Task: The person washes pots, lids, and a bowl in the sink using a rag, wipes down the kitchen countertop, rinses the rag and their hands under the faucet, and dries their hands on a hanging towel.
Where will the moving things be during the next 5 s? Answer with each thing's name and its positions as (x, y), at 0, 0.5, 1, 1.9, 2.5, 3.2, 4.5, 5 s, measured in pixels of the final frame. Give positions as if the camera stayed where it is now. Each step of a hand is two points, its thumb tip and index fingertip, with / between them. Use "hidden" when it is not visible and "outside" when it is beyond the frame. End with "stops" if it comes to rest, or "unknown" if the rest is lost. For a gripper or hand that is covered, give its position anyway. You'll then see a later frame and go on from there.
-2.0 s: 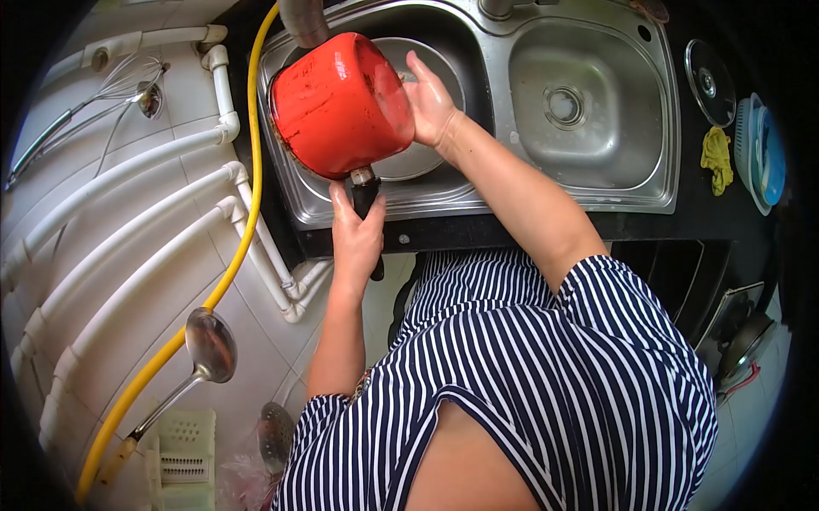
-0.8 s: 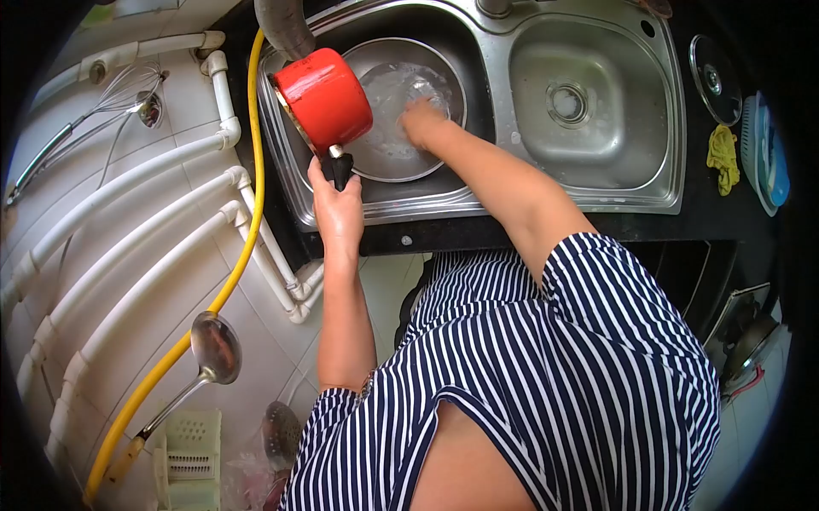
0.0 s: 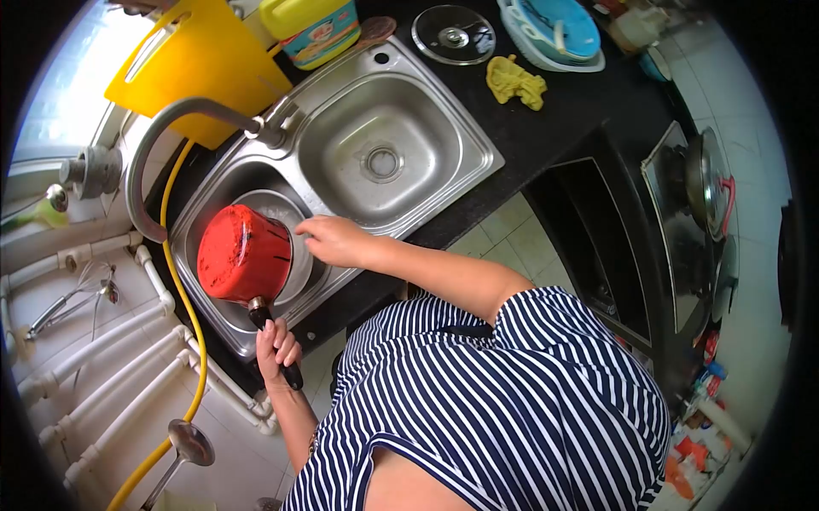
red saucepan with black handle: (244, 255) (283, 224) (425, 148) (559, 94) (561, 98) (569, 109) (519, 91) (521, 92)
yellow rag: (514, 82) (514, 82) (498, 102) (582, 151) (613, 162) (517, 198) (483, 114) (484, 97)
left hand: (265, 320)/(270, 331) (295, 304)/(304, 295) (403, 243)/(410, 228) (495, 169)/(485, 119) (500, 161)/(493, 111) (523, 188)/(495, 154) (525, 159)/(495, 149) (528, 156)/(497, 148)
right hand: (307, 240)/(297, 231) (505, 124)/(499, 116) (502, 122)/(499, 109) (600, 149)/(590, 138) (634, 144)/(618, 134) (523, 206)/(512, 180) (509, 130)/(491, 131) (504, 100)/(494, 96)

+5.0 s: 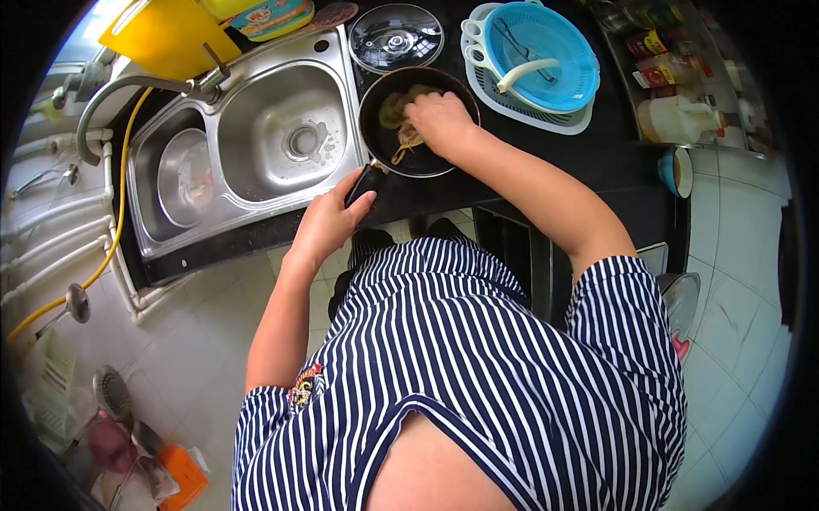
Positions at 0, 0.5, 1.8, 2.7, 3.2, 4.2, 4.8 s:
red saucepan with black handle: (418, 121) (420, 122) (433, 131) (440, 127) (435, 128) (494, 120) (549, 115)
yellow rag: (403, 115) (360, 128) (421, 115) (418, 156) (498, 138) (508, 181) (553, 200)
left hand: (373, 195)/(359, 174) (373, 199)/(361, 179) (389, 202)/(376, 178) (395, 205)/(379, 184) (386, 206)/(371, 183) (434, 213)/(432, 182) (501, 167)/(525, 172)
right hand: (421, 125)/(413, 118) (358, 154)/(356, 141) (408, 98)/(396, 93) (430, 161)/(427, 157) (528, 96)/(514, 109) (526, 150)/(528, 141) (581, 199)/(579, 190)

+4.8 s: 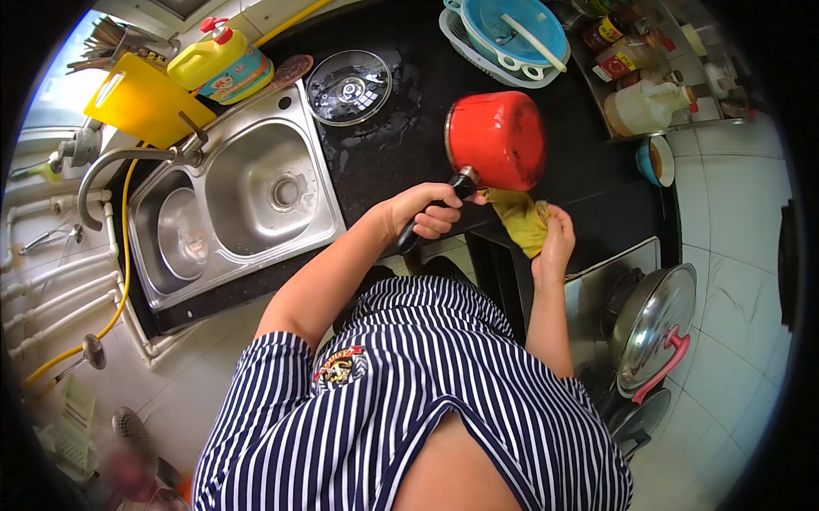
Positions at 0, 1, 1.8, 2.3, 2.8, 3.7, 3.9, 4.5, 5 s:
red saucepan with black handle: (495, 142) (554, 116) stops
yellow rag: (521, 220) (487, 244) (444, 188) (435, 178) (434, 137) (464, 138) (410, 98) (361, 163) (398, 156)
small glass lid with knob: (348, 88) (348, 88) (250, 110) (190, 201) (201, 220) (207, 231) (214, 230) (223, 224) (280, 155)
left hand: (455, 202)/(482, 201) (447, 125)/(436, 125) (251, 149)/(242, 128) (163, 231)/(166, 203) (178, 250)/(174, 230) (187, 257)/(183, 243) (193, 257)/(190, 243) (203, 252)/(196, 233) (242, 179)/(251, 152)
right hand: (550, 214)/(547, 205) (497, 214)/(494, 202) (426, 215)/(417, 192) (385, 200)/(375, 175) (390, 147)/(406, 118) (433, 161)/(428, 130) (385, 126)/(379, 97) (347, 206)/(331, 180) (372, 191)/(368, 164)

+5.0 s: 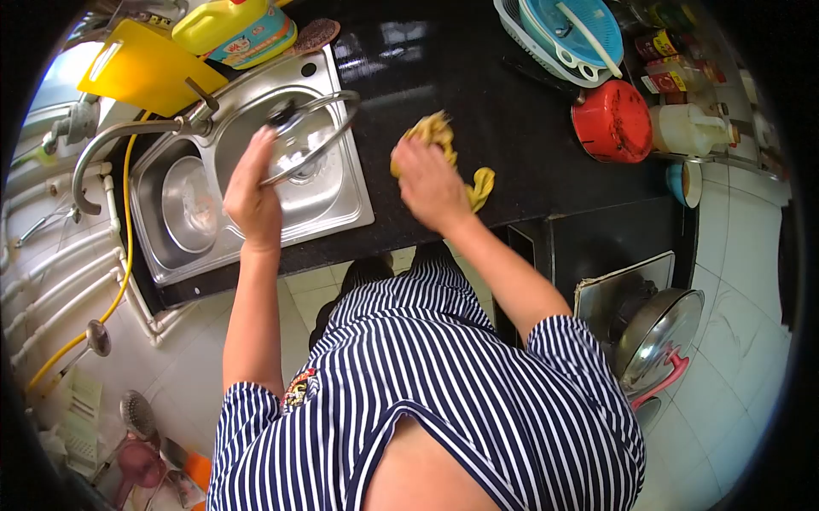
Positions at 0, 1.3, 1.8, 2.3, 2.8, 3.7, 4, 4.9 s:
yellow rag: (435, 143) (503, 175) (443, 167) (389, 140) (393, 166) (184, 295) (258, 264) (226, 249)
small glass lid with knob: (305, 138) (440, 64) (436, 73) (444, 73) stops
left hand: (259, 163)/(270, 134) (426, 92)/(446, 64) (422, 106)/(441, 76) (355, 147)/(362, 112) (287, 331)/(273, 316) (219, 337)/(217, 327) (221, 330)/(222, 320) (208, 238)/(231, 219)
right hand: (403, 179)/(401, 149) (472, 196)/(482, 164) (427, 202)/(417, 174) (377, 129)/(366, 108) (385, 206)/(372, 177) (208, 302)/(190, 297) (282, 274)/(264, 269) (214, 243)/(216, 227)

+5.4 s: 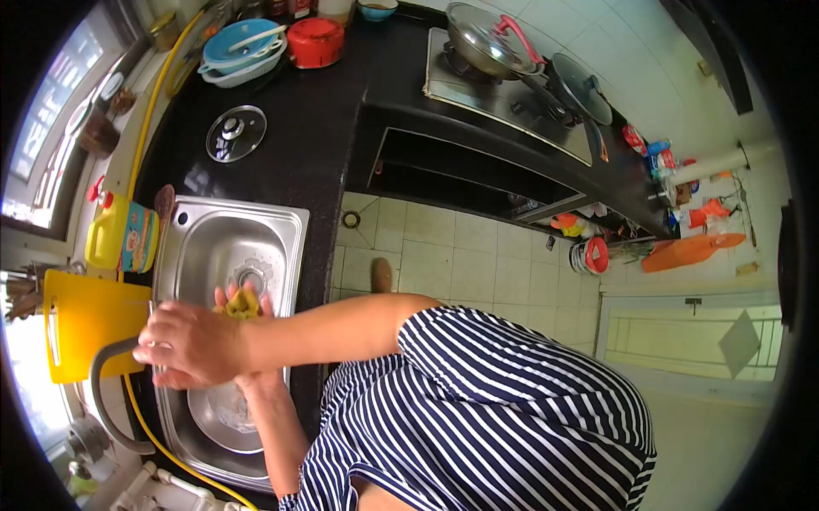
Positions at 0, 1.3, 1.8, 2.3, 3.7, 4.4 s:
yellow rag: (243, 304) (307, 280) (272, 366) (219, 387) (208, 431) (200, 421)
left hand: (207, 337)/(215, 298) (258, 280)/(285, 248) (227, 354)/(249, 339) (238, 382)/(215, 385) (201, 432)/(203, 417) (186, 428)/(188, 418)
right hand: (159, 383)/(144, 351) (281, 254)/(278, 228) (344, 249)/(332, 229) (390, 266)/(384, 256) (209, 448)/(207, 438) (168, 396)/(183, 420)

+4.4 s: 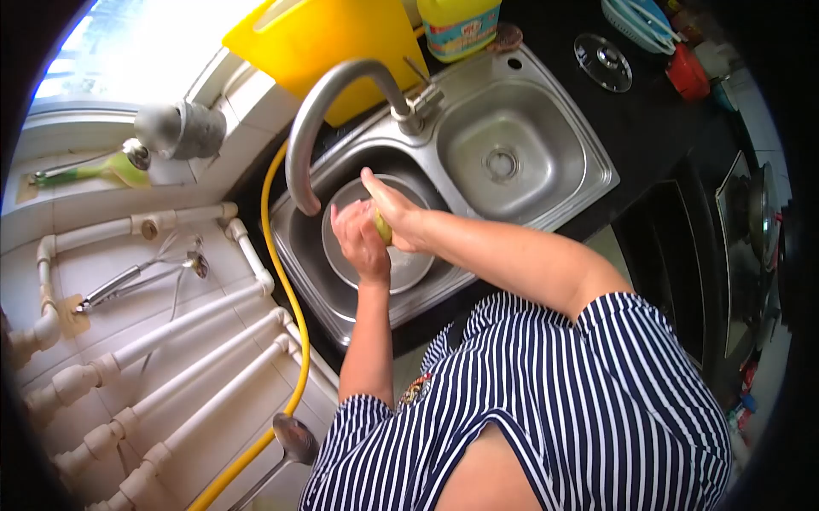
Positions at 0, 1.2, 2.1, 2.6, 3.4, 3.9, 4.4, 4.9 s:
yellow rag: (381, 226) (357, 236) (648, 274) (721, 362) (758, 390) (766, 372) (738, 386) (732, 400)
large glass wok lid: (770, 306) (770, 306) (770, 306) (770, 306) (770, 306) (770, 306) (769, 310) (775, 331)
left hand: (366, 220)/(372, 212) (325, 230)/(353, 223) (642, 271)/(652, 250) (740, 343)/(736, 343) unknown
right hand: (366, 173)/(350, 207) (359, 247)/(356, 230) (677, 249)/(669, 251) (727, 364)/(722, 363) unknown

